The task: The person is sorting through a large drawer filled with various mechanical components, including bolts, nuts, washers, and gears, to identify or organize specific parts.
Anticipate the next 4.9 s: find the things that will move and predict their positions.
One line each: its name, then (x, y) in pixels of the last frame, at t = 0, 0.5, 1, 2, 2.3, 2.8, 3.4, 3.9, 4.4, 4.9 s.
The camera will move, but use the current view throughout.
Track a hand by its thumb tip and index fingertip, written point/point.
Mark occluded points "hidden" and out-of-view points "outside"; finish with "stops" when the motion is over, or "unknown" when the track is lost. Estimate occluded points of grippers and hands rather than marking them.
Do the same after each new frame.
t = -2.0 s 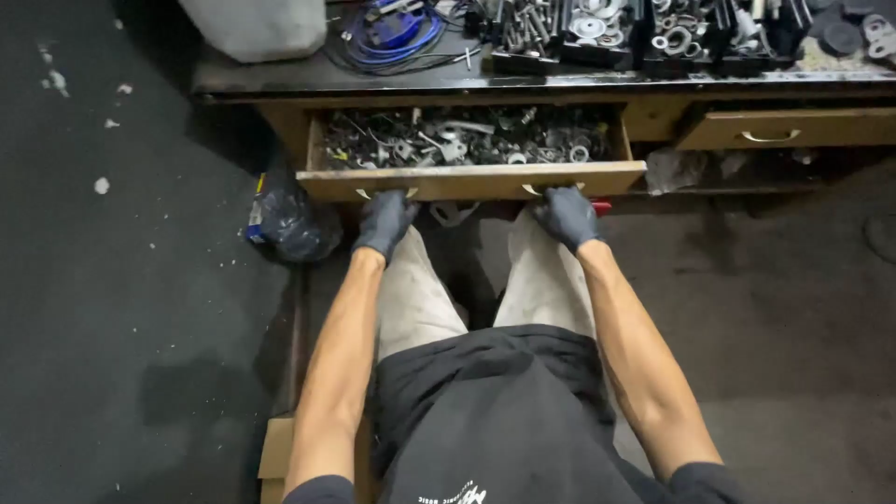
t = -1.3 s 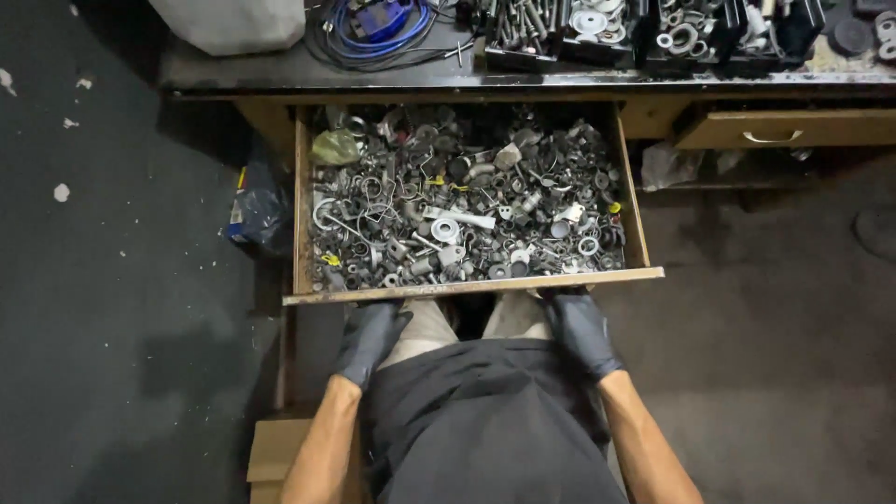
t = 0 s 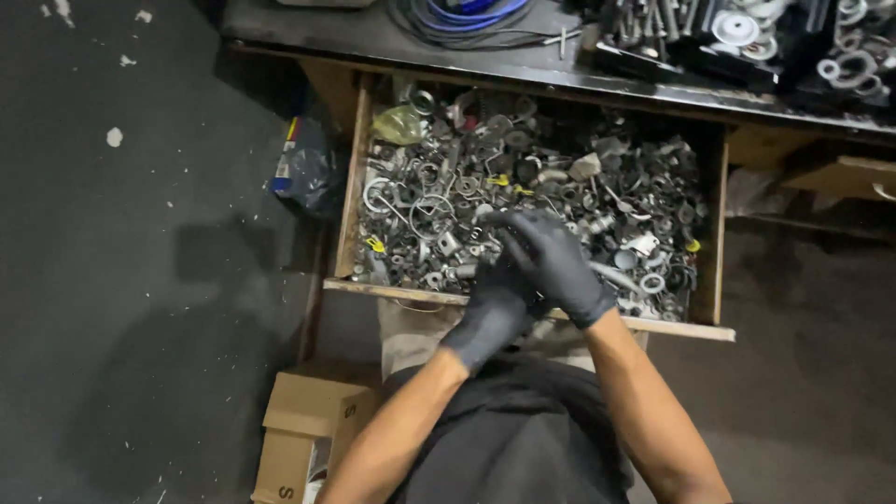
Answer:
left hand: (538, 309)/(533, 273) (486, 235)/(429, 210) (509, 266)/(482, 227) (466, 212)/(447, 188) (460, 203)/(447, 183) (431, 187)/(424, 196) (448, 197)/(449, 195) (481, 205)/(480, 191) (480, 202)/(484, 184) (463, 191)/(467, 165)
right hand: (496, 236)/(490, 223) (506, 258)/(510, 237) (535, 232)/(527, 215) (504, 201)/(495, 194) (489, 200)/(480, 185) (478, 201)/(468, 185) (461, 203)/(463, 191) (481, 195)/(482, 200) (509, 189)/(504, 198) (513, 209)/(508, 180)

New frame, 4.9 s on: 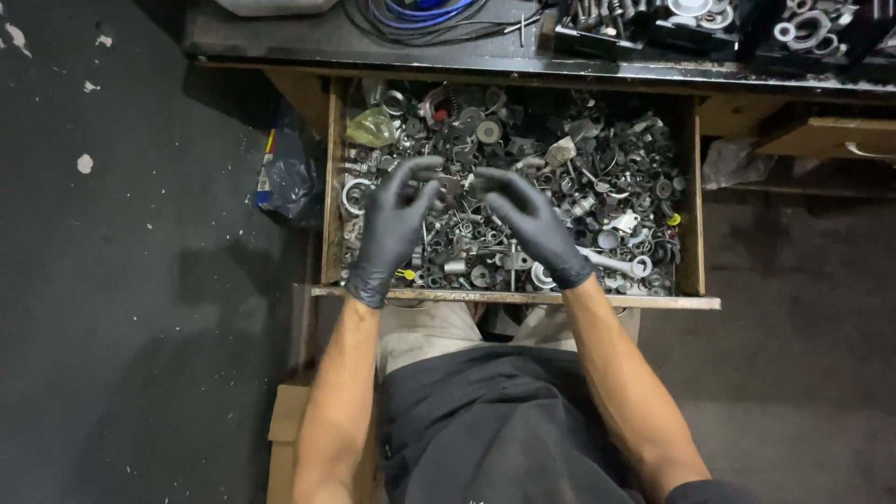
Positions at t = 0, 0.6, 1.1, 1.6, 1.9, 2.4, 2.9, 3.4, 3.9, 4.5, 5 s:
large hex nut: hidden hidden hidden hidden hidden (441, 189) (492, 198) (500, 210) (512, 227) (480, 219) (473, 217)
left hand: (436, 188)/(438, 161) (449, 201)/(454, 181) (485, 238)/(492, 229) (475, 226)/(481, 212) (451, 195)/(448, 191) (448, 196)/(439, 185) (489, 203)/(496, 194) (500, 204)/(495, 196) (510, 242)/(506, 225) (475, 224)/(469, 211) (465, 213)/(465, 212)
right hand: (486, 200)/(480, 172) (480, 210)/(475, 187) (520, 209)/(518, 186) (480, 218)/(476, 204) (549, 201)/(537, 198) (546, 207)/(526, 218) (484, 214)/(498, 177) (488, 226)/(496, 204) (519, 218)/(516, 209) (487, 236)/(497, 202) (486, 225)/(484, 219)

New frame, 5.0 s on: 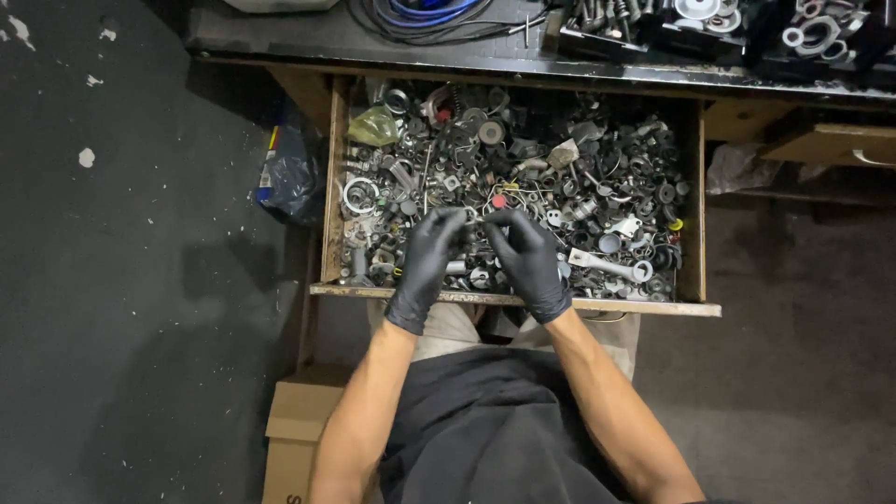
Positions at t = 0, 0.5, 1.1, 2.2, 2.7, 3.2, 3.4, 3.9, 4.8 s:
large hex nut: (470, 217) (485, 222) (485, 222) (500, 220) (520, 214) (521, 221) (519, 225) (513, 222) (623, 136)
dull flat metal washer: hidden hidden hidden hidden hidden hidden hidden (577, 234) outside
left hand: (463, 213)/(463, 212) (482, 226)/(485, 210) (481, 219)/(484, 209) (495, 204)/(501, 208) (513, 213)/(517, 196) (512, 216)/(523, 203) (523, 216)/(525, 213) (518, 198)/(517, 207) (614, 126)/(620, 117)
right hand: (484, 225)/(481, 220) (500, 221)/(499, 214) (492, 215)/(491, 210) (503, 210)/(506, 205) (530, 203)/(534, 199) (528, 213)/(533, 198) (524, 214)/(529, 211) (613, 192)/(561, 184) outside

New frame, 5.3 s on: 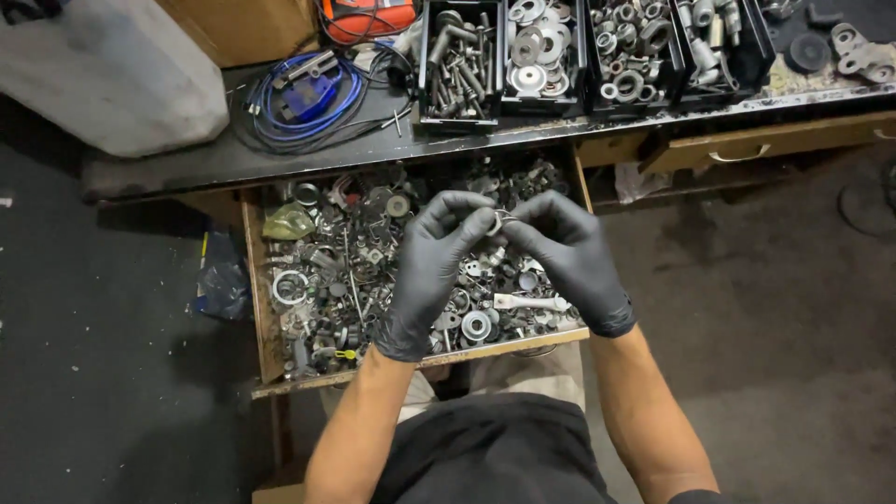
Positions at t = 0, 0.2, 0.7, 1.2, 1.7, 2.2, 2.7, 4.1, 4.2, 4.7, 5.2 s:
large hex nut: (493, 223) (492, 224) (486, 246) (491, 247) (500, 260) (504, 258) (509, 263) (437, 307) (430, 313) (462, 284) hidden
left hand: (492, 213)/(491, 202) (486, 217)/(489, 201) (483, 238)/(482, 224) (482, 248)/(488, 228) (508, 264)/(499, 243) (499, 249)/(497, 237) (503, 259)/(498, 248) (433, 313)/(428, 296) (427, 320)/(419, 304) (430, 323)/(432, 299) (387, 318)/(390, 301)
right hand: (499, 226)/(504, 219) (509, 226)/(511, 216) (502, 238)/(506, 222) (521, 254)/(521, 220) (502, 262)/(502, 252) (535, 252)/(522, 230) (525, 263)/(524, 259) (432, 337)/(430, 292) (423, 334)/(420, 297) (457, 289)/(454, 270) (632, 48)/(652, 23)

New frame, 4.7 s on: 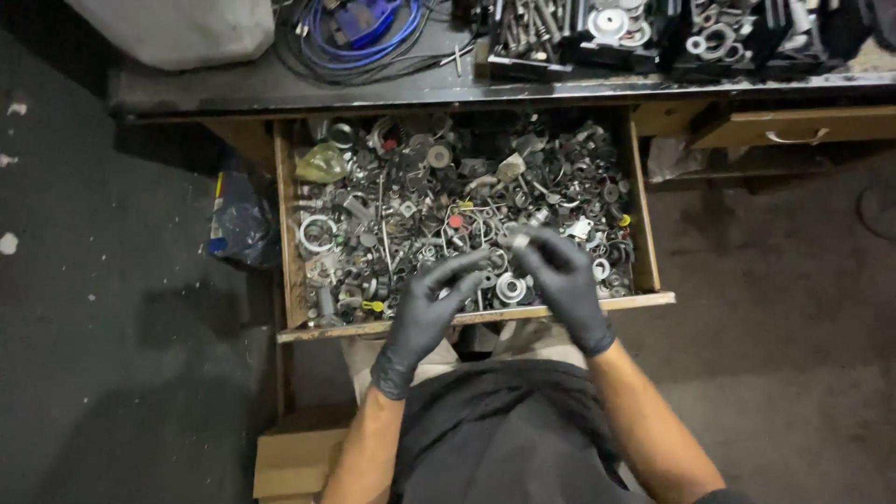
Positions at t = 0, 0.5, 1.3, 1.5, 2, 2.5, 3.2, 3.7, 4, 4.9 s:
bolt with wide round washer: hidden hidden (302, 280) (302, 280) (302, 280) (302, 280) (314, 253) (385, 222) (485, 66) hidden
left hand: (484, 277)/(488, 253) (428, 271)/(431, 254) (456, 289)/(430, 294) (415, 330)/(412, 293) (349, 291)/(342, 283) (326, 255)/(330, 233) (374, 276)/(359, 244) (434, 245)/(420, 205) (412, 260)/(396, 220) (420, 293)/(377, 273)
right hand: (513, 245)/(511, 225) (720, 2)/outside (335, 275)/(331, 272) (353, 275)/(353, 272) (408, 265)/(406, 246) (363, 240)/(354, 233) (361, 244)/(360, 241) (426, 235)/(428, 232) (493, 82)/(490, 65) (378, 244)/(363, 229)

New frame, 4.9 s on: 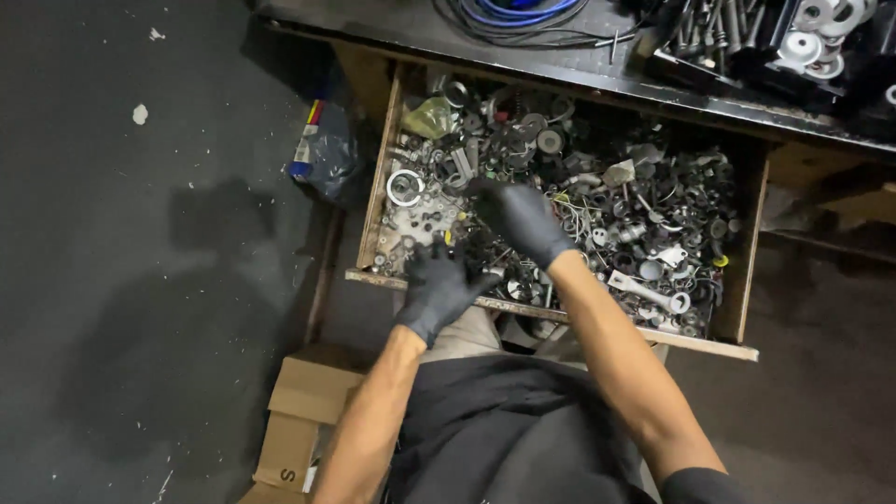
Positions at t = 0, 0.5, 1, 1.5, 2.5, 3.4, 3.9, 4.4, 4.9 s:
left hand: (500, 276)/(458, 243) (461, 282)/(449, 279) (436, 254)/(428, 242) (453, 249)/(433, 214) (712, 341)/(712, 333) (794, 367)/(803, 347) (863, 332)/outside (833, 360)/(878, 311) (791, 336)/(818, 282)
right hand: (473, 216)/(463, 197) (473, 256)/(477, 254) (534, 258)/(529, 256) (727, 246)/(715, 244) outside outside/(895, 271) (878, 315)/(873, 327) (880, 321)/(885, 324) (815, 306)/(802, 295)

